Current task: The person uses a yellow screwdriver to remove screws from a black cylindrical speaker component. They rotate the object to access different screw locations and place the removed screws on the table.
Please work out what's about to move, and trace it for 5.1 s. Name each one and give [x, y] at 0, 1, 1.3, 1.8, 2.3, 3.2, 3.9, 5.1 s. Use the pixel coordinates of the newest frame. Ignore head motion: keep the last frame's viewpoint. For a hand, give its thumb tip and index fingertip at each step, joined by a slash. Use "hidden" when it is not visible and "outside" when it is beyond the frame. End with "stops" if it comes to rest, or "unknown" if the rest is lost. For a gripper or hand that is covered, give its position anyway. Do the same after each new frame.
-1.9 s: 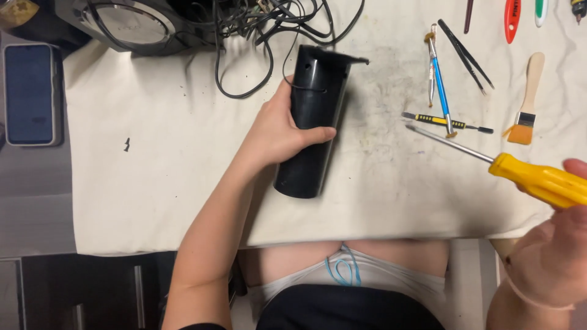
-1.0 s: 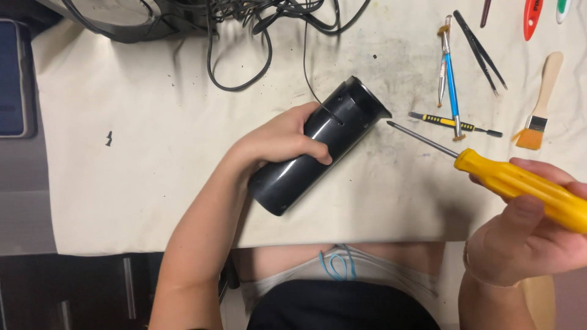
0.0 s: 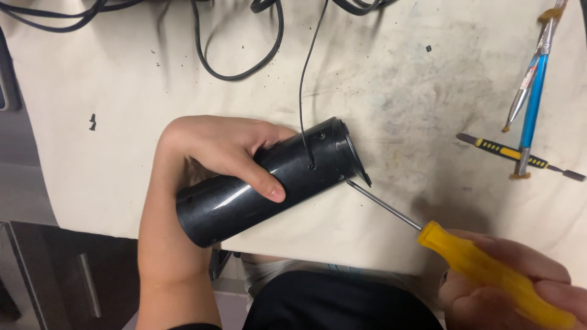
black cylindrical speaker: [271, 183] [293, 171] [296, 177] [294, 182] [294, 180] [293, 178] [280, 181] [278, 186]
yellow screwdriver: [454, 250] [424, 214] [422, 205] [421, 176] [397, 196] [406, 195] hidden [345, 203]
left hand: [279, 199]/[299, 173] [315, 193]/[296, 149] [334, 190]/[303, 130] [337, 164]/[336, 80] [332, 157]/[328, 66] [329, 159]/[324, 69] [319, 152]/[278, 105] [334, 152]/[343, 143]
right hand: [503, 265]/[535, 274] [424, 239]/[479, 228] [428, 250]/[468, 210] [430, 204]/[446, 175] [438, 203]/[424, 196] [418, 224]/[430, 198] [321, 222]/[315, 177] [337, 220]/[436, 277]

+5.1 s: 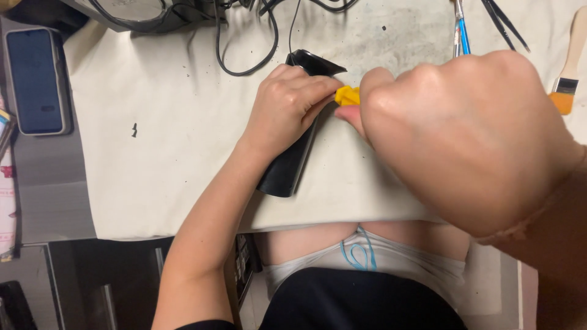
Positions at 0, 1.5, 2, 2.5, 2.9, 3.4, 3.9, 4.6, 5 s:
yellow screwdriver: [349, 96] [348, 97] [341, 92] [356, 85] [352, 88] [361, 77] [352, 74] [416, 67] [434, 108]
left hand: [333, 93]/[339, 88] [333, 90]/[330, 90] [320, 88]/[341, 74] [322, 84]/[337, 77] [326, 84]/[337, 78] [326, 87]/[338, 80] [330, 88]/[334, 82] [290, 83]/[278, 82] [314, 145]/[272, 116]
right hand: [346, 117]/[421, 126] [393, 108]/[389, 120] [411, 99]/[364, 102] [379, 85]/[409, 81] [358, 114]/[403, 79] [390, 86]/[392, 72] [344, 95]/[415, 56] [437, 84]/[442, 45] [455, 133]/[462, 86]

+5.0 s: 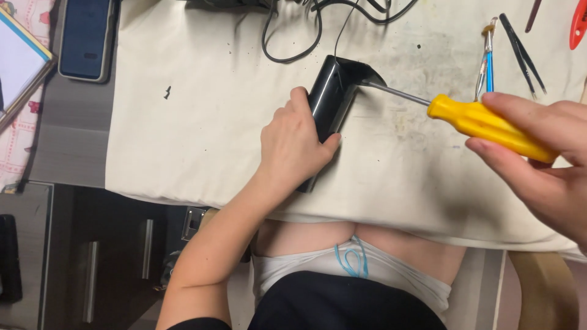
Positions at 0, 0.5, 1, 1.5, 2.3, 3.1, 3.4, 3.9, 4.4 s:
black cylindrical speaker: [325, 119] [331, 123] [330, 128] [375, 135] [405, 65] [418, 67] [414, 60] [426, 58] [426, 62]
yellow screwdriver: [460, 115] [414, 110] [409, 88] [369, 91] [396, 82] [390, 98] [392, 96] [404, 103] [405, 108]
left hand: [336, 137]/[303, 102] [345, 146]/[309, 94] [343, 146]/[307, 98] [382, 165]/[327, 130] [363, 116]/[352, 41] [366, 118]/[375, 49] [369, 120]/[370, 61] [386, 90]/[369, 90] [374, 121]/[384, 76]
right hand: [476, 141]/[490, 98] [422, 126]/[429, 97] [422, 95]/[424, 85] [404, 79]/[395, 74] [402, 90]/[428, 65] [448, 107]/[436, 114] [453, 100]/[444, 110] [411, 117]/[444, 111] [417, 126]/[432, 110]

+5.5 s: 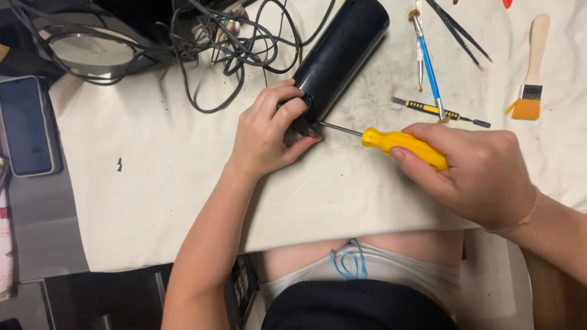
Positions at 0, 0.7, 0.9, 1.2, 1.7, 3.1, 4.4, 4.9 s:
black cylindrical speaker: [338, 60] [337, 68] [338, 72] [343, 73] [340, 74] [343, 75] [310, 125] [322, 119]
yellow screwdriver: [385, 141] [343, 129] [329, 125] [357, 141] [354, 133] hidden [280, 124] [278, 95]
left hand: [319, 130]/[304, 108] [317, 132]/[301, 99] [309, 133]/[302, 100] [309, 134]/[306, 107] [311, 133]/[294, 113] [319, 137]/[291, 96] [288, 110]/[288, 119] [285, 102]/[289, 110]
right hand: [400, 151]/[409, 138] [356, 123]/[363, 145] [377, 120]/[376, 141] [349, 154]/[388, 147] [378, 143]/[379, 129] [341, 145]/[340, 160] [323, 110]/[276, 119] [292, 87]/[322, 86]

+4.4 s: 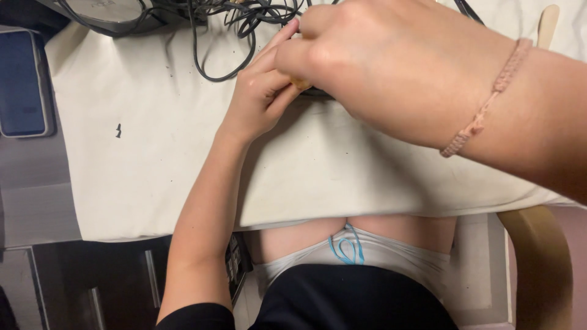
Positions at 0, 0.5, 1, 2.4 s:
black cylindrical speaker: [326, 93] [339, 87] [339, 83] [344, 80]
yellow screwdriver: [301, 83] [299, 56] [304, 49] [314, 43]
left hand: [305, 75]/[303, 87] [303, 66]/[306, 76] [303, 63]/[305, 74] [309, 64]/[309, 70]
right hand: [348, 70]/[297, 79] [314, 48]/[345, 48] [326, 25]/[350, 33] [369, 36]/[318, 38]

